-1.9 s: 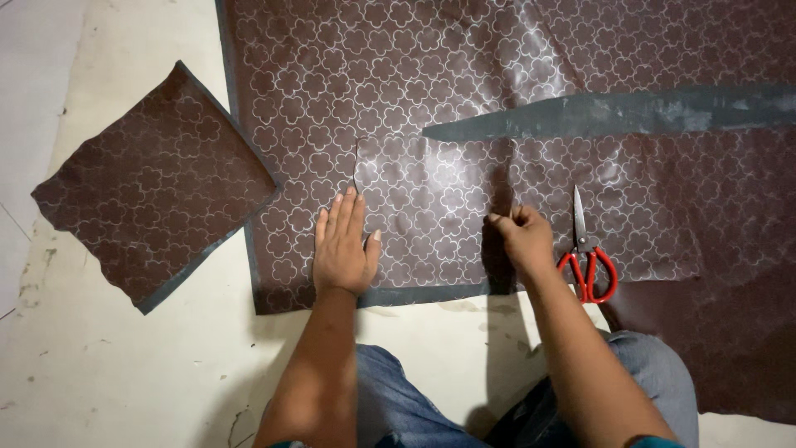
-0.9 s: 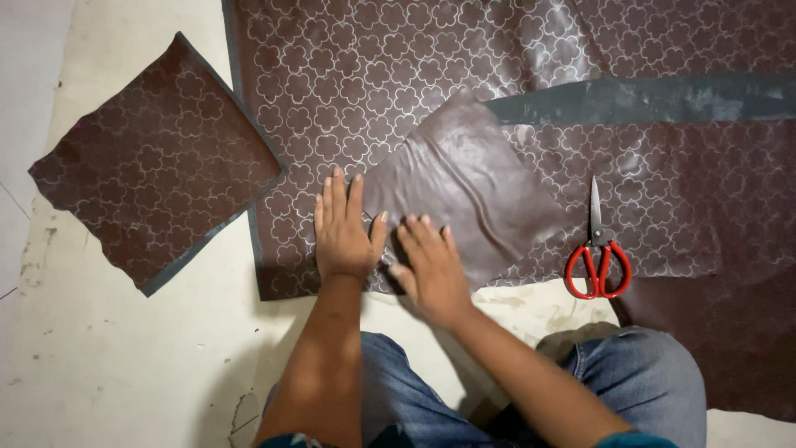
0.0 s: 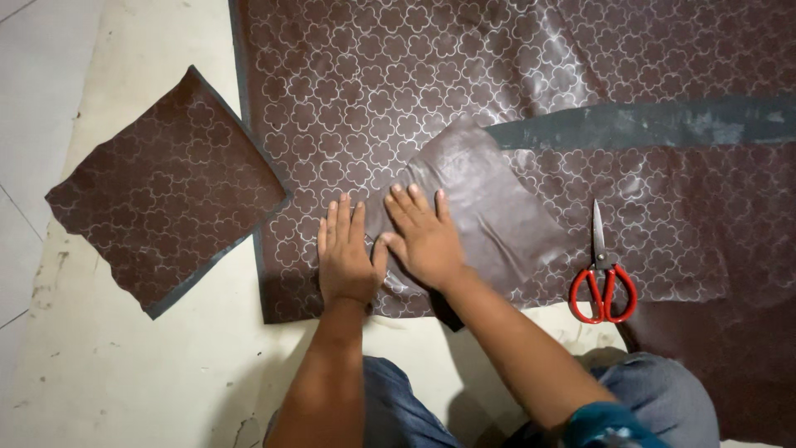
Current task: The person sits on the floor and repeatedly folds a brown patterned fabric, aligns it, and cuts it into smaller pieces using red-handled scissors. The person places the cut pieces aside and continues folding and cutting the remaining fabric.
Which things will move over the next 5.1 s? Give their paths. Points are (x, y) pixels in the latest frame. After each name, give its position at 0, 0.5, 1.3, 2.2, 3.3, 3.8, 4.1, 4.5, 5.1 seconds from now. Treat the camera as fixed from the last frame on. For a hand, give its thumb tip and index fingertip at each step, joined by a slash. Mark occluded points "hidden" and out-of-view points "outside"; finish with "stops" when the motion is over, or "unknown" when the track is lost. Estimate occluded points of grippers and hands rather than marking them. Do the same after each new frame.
square piece of brown fabric with a plain side: (466, 218) (461, 216) (461, 219) (460, 219) (427, 205) (407, 209) (399, 210) stops
left hand: (382, 238)/(358, 202) (381, 237)/(356, 203) (384, 235)/(357, 201) (379, 229)/(358, 196) (409, 266)/(384, 257) (464, 298)/(462, 269) (471, 260)/(465, 245) (460, 262)/(454, 243) (452, 271)/(449, 250)
right hand: (395, 232)/(406, 192) (425, 245)/(459, 212) (467, 251)/(500, 217) (535, 234)/(557, 209) (499, 241)/(519, 224) (478, 252)/(498, 241) (462, 266)/(459, 253) (464, 268)/(457, 256) (455, 264)/(461, 256)

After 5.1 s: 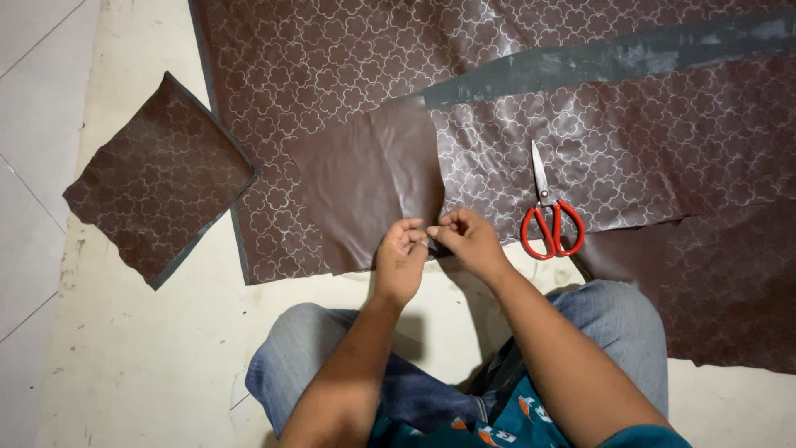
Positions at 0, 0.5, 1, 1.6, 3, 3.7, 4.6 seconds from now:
square piece of brown fabric with a plain side: (368, 184) (370, 187) (370, 194) (362, 204) (362, 229) (384, 228) (401, 203)
left hand: (426, 236)/(423, 218) (409, 234)/(408, 218) (399, 243)/(409, 236) (408, 226)/(410, 225) (400, 225)/(399, 222) (374, 211)/(377, 204) (339, 201)/(353, 184)
right hand: (428, 228)/(435, 221) (447, 218)/(450, 221) (436, 212)/(447, 191) (422, 225)/(417, 216) (401, 221)/(407, 214) (430, 210)/(429, 171) (433, 228)/(452, 219)

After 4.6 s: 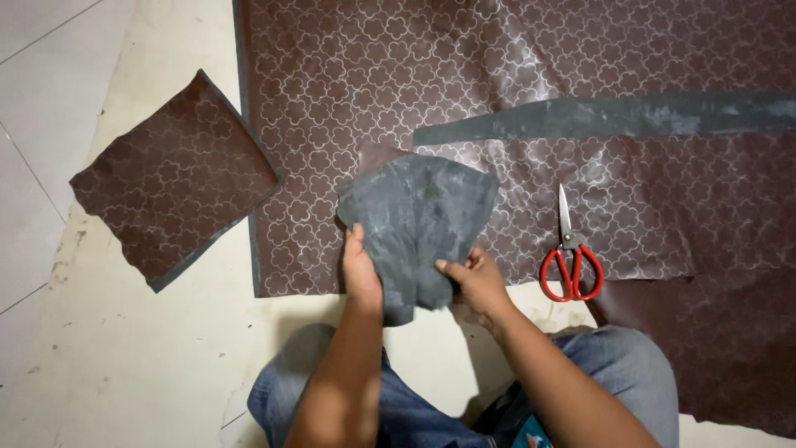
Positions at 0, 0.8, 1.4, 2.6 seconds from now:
left hand: (355, 218)/(369, 202) (402, 241)/(388, 209) (401, 244)/(386, 213) (406, 250)/(385, 217)
right hand: (442, 255)/(460, 247) (491, 229)/(505, 205) (417, 232)/(433, 196) (433, 237)/(451, 201)

